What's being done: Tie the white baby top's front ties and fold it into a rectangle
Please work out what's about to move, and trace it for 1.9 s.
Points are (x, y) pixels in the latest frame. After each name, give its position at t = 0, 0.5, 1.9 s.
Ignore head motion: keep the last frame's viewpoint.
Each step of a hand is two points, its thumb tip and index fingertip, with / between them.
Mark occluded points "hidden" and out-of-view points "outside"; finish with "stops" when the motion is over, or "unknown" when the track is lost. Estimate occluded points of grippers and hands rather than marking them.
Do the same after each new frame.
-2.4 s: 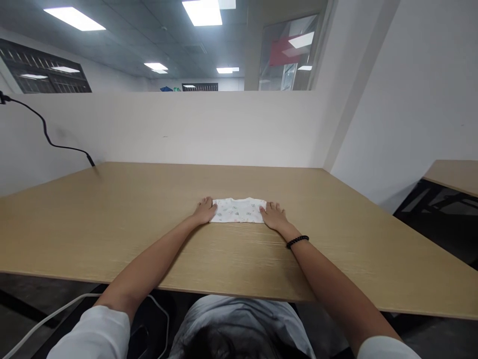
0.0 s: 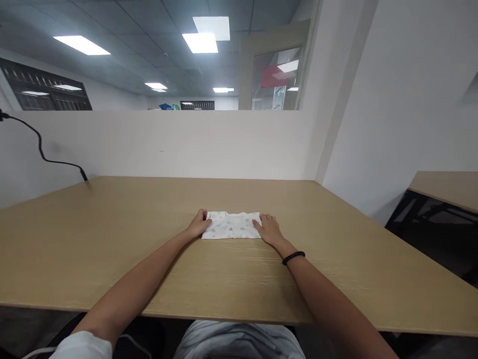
left hand: (210, 222)/(209, 215) (209, 222)/(208, 215) (234, 238)/(239, 226)
right hand: (255, 220)/(259, 219) (257, 221)/(259, 219) (241, 234)/(235, 231)

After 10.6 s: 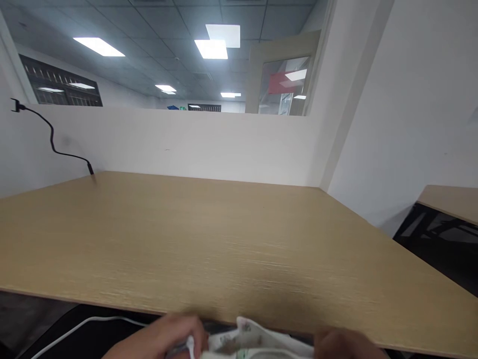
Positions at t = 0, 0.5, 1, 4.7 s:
white patterned baby top: hidden (253, 249) (251, 256) (248, 258)

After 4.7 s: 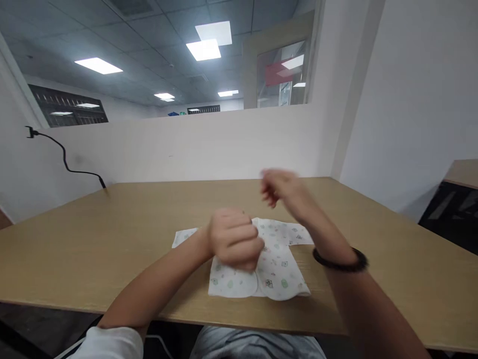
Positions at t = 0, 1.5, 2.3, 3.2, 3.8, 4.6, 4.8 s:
white patterned baby top: (261, 257) (256, 256) (254, 253) stops

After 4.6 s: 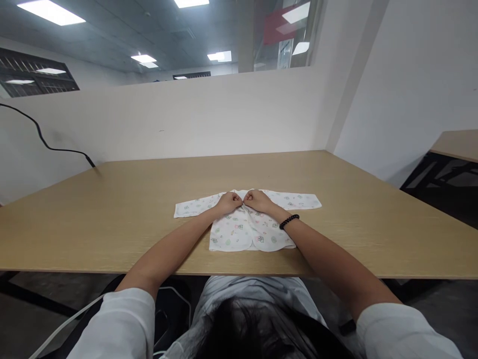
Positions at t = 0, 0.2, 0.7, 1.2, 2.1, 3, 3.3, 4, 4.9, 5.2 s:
left hand: (241, 204)/(240, 207) (241, 205)/(239, 207) (241, 204)/(242, 203) (240, 204)/(244, 203) (239, 205)/(240, 210) (245, 211)/(243, 215) stops
right hand: (247, 204)/(246, 205) (248, 204)/(248, 206) (249, 203)/(251, 204) (252, 202)/(245, 202) (244, 212)/(252, 213) (253, 212)/(256, 211) (253, 211)/(257, 210) (252, 212)/(252, 213) (253, 212)/(254, 213) (251, 213)/(256, 212)

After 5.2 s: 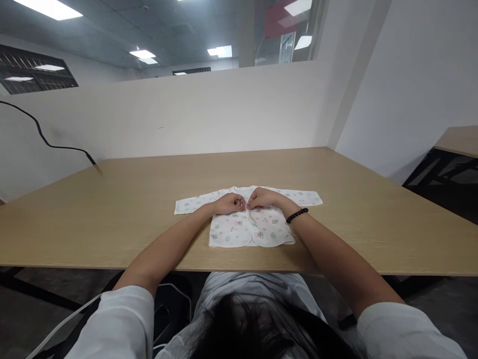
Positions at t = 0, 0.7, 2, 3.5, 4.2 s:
left hand: (247, 211)/(244, 211) (244, 211)/(241, 210) (250, 223)/(245, 220) (248, 224)/(239, 217) (247, 222)/(242, 227)
right hand: (251, 210)/(256, 209) (252, 209)/(256, 207) (254, 221)/(258, 221) (251, 224)/(253, 224) (251, 225)/(254, 226)

